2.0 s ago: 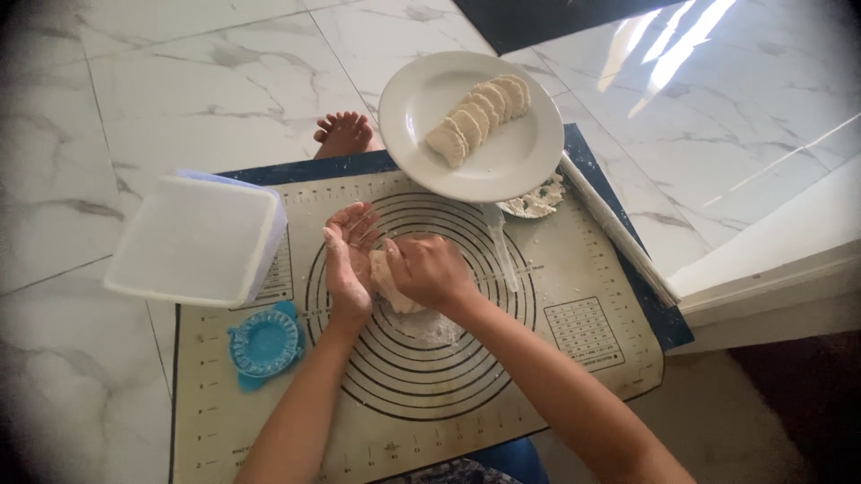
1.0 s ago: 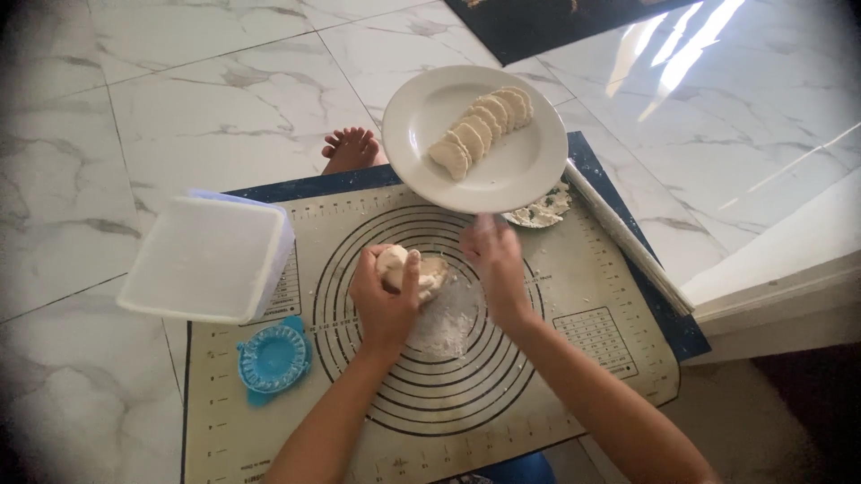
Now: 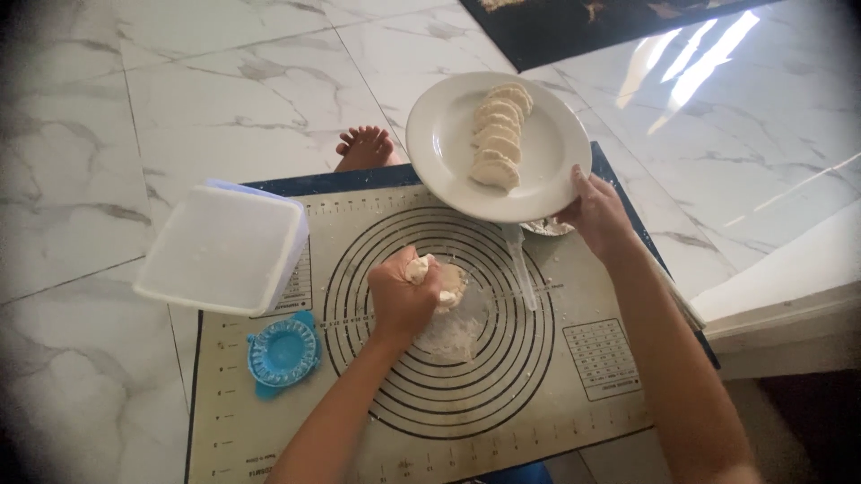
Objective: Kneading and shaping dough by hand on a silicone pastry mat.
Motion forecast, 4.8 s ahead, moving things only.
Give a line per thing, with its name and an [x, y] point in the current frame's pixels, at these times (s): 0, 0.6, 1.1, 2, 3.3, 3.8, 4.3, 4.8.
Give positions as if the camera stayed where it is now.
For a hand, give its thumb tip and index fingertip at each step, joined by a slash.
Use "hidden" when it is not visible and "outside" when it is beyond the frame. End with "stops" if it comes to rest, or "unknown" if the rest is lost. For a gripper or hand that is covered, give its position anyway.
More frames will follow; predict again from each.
lump of dough: [433, 281] [412, 278] [410, 272] [410, 249] [429, 271] [424, 264] stops
left hand: [432, 264]/[421, 283] [397, 270]/[408, 235] [396, 262]/[392, 209] [360, 242]/[361, 220] [419, 225]/[422, 254] [415, 205]/[423, 246] [415, 197]/[422, 239] [418, 196]/[422, 238]
right hand: [580, 168]/[566, 179] [406, 262]/[389, 247] [397, 256]/[411, 277] [412, 217]/[417, 249] [429, 228]/[432, 265] [426, 220]/[435, 259] [426, 230]/[422, 214] [428, 227]/[427, 214]

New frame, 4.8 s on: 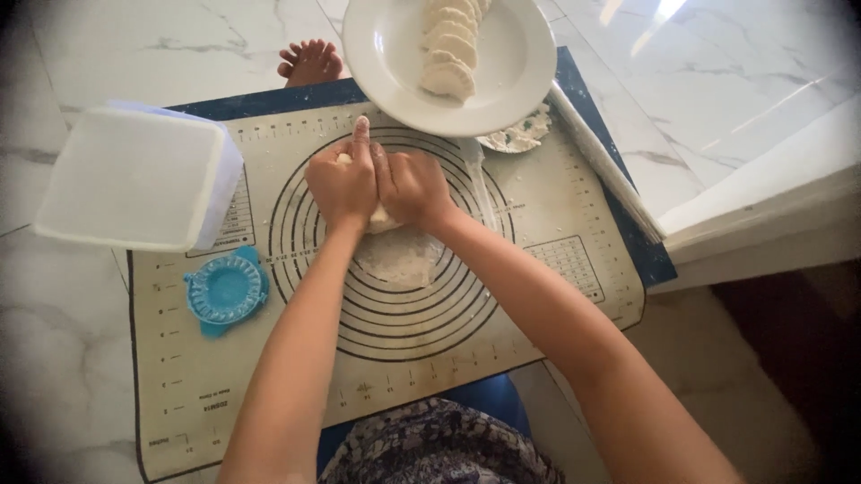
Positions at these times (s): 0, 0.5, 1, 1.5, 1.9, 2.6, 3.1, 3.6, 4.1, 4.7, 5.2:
lump of dough: [374, 196] [364, 185] [386, 213] [388, 214] [383, 202] [375, 213] [375, 216] [387, 209] [382, 223] [361, 205] [358, 207]
left hand: [363, 120]/[373, 169] [346, 120]/[355, 152] [365, 171]/[361, 158] [380, 201]/[374, 178] [354, 164]/[375, 182] [339, 149]/[363, 207] [340, 148]/[363, 201] [348, 161]/[355, 197] [334, 157]/[344, 171] [328, 173]/[350, 150] [334, 185]/[337, 148]
right hand: [379, 157]/[377, 142] [365, 153]/[369, 169] [385, 206]/[375, 179] [357, 191]/[372, 197] [358, 162]/[371, 193] [368, 161]/[384, 203] [366, 167]/[378, 203] [404, 236]/[414, 188] [429, 266]/[422, 239] [369, 212]/[363, 171] [351, 191]/[365, 209]

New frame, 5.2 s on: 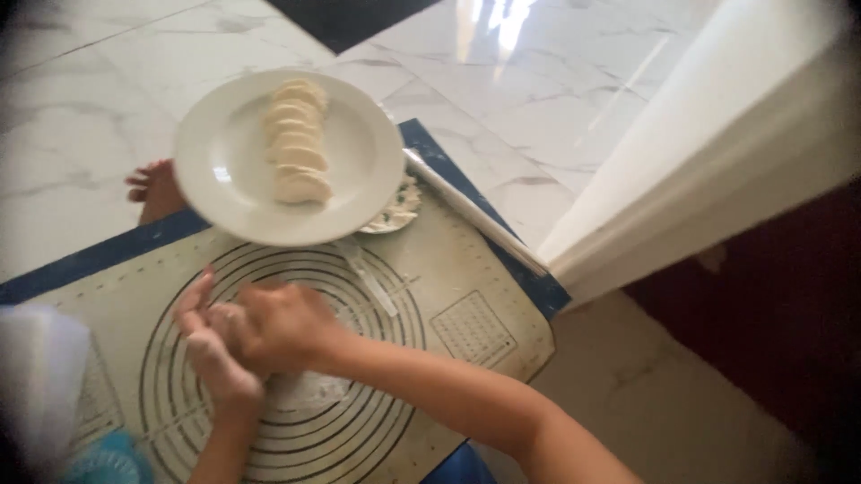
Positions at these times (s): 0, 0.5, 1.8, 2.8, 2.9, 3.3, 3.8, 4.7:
lump of dough: [245, 336] [247, 344] [259, 356] [273, 355] [274, 357] [279, 346] [237, 342] [278, 346]
left hand: [202, 332]/[207, 278] [199, 332]/[199, 285] [211, 321]/[237, 310] [212, 297]/[258, 334] [213, 297]/[257, 340] [208, 297]/[264, 325] [186, 313]/[195, 297] [243, 339]/[225, 302]
right hand: [233, 320]/[257, 330] [224, 298]/[237, 319] [252, 343]/[256, 330] [248, 311]/[263, 336] [252, 308]/[267, 337] [256, 305]/[278, 334] [246, 347]/[259, 337] [317, 224]/[258, 263]

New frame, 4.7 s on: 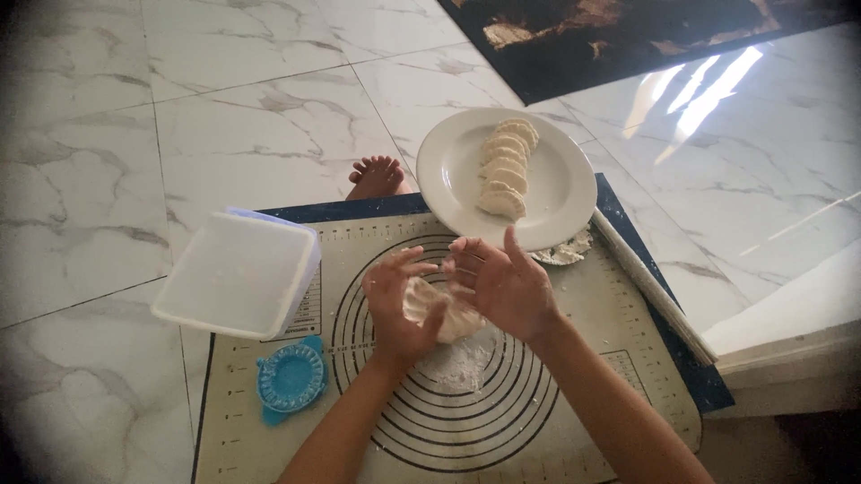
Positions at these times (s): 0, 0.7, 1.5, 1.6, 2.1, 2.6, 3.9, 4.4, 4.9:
left hand: [452, 298]/[433, 267] [452, 280]/[451, 279] [472, 299]/[469, 298] [470, 297]/[468, 296] [462, 281]/[453, 276] [476, 299]/[475, 285] [460, 317]/[451, 306] [479, 326]/[437, 287] [458, 292]/[443, 289]
right hand: [512, 226]/[456, 245] [554, 234]/[467, 206] [565, 243]/[485, 211] [571, 244]/[487, 212] [561, 259]/[467, 221] [583, 240]/[500, 204] [562, 236]/[490, 209] [567, 230]/[498, 231] [554, 235]/[485, 247]

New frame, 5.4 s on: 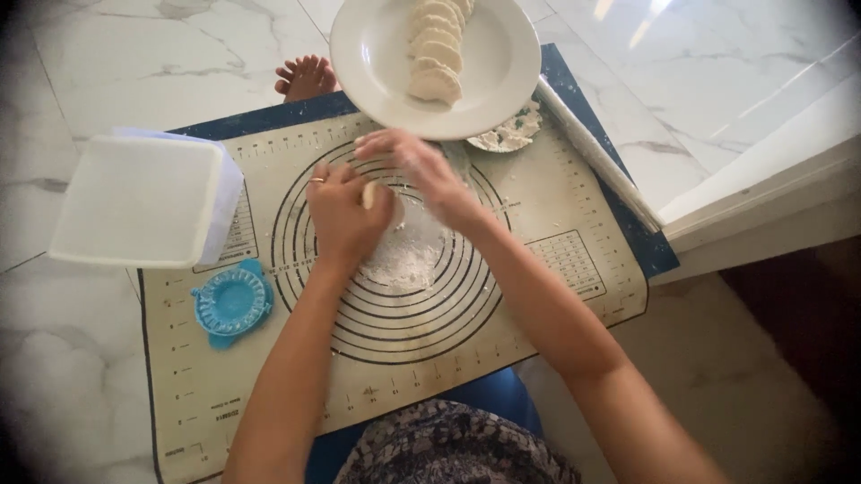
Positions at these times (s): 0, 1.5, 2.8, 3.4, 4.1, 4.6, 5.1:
lump of dough: [370, 200] [381, 212] [378, 201] [336, 206] stops
left hand: [384, 184]/[377, 200] [350, 198]/[345, 145] [396, 184]/[388, 198] [315, 176]/[325, 189] [321, 179]/[328, 190] stops
right hand: [393, 149]/[355, 154] [394, 143]/[375, 185] [413, 123]/[341, 145] [366, 197]/[363, 194] [357, 194]/[356, 200] [361, 191]/[365, 192] [359, 204]/[362, 194]

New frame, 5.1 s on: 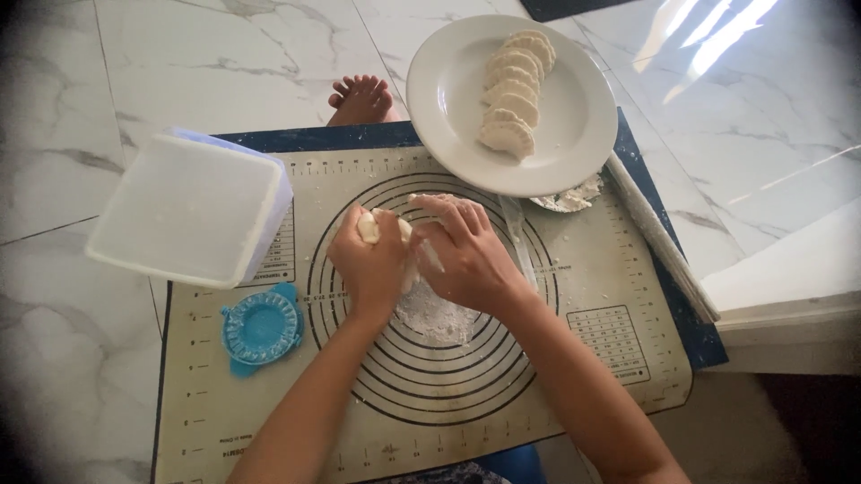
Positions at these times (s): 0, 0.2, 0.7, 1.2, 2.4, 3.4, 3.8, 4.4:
lump of dough: [390, 246] [390, 246] [395, 249] [406, 252] [449, 264] [414, 246] stops
left hand: [381, 216]/[383, 229] [381, 217]/[382, 232] [375, 212]/[383, 228] [372, 207]/[386, 224] [435, 233]/[461, 260] [390, 231]/[390, 185] [365, 248]/[379, 185] [381, 246]/[380, 186]
right hand: [415, 246]/[420, 237] [418, 242]/[424, 238] [439, 224]/[443, 225] [436, 218]/[419, 200] [479, 199]/[442, 206] [440, 225]/[411, 201] [391, 230]/[399, 204] [401, 196]/[409, 231]

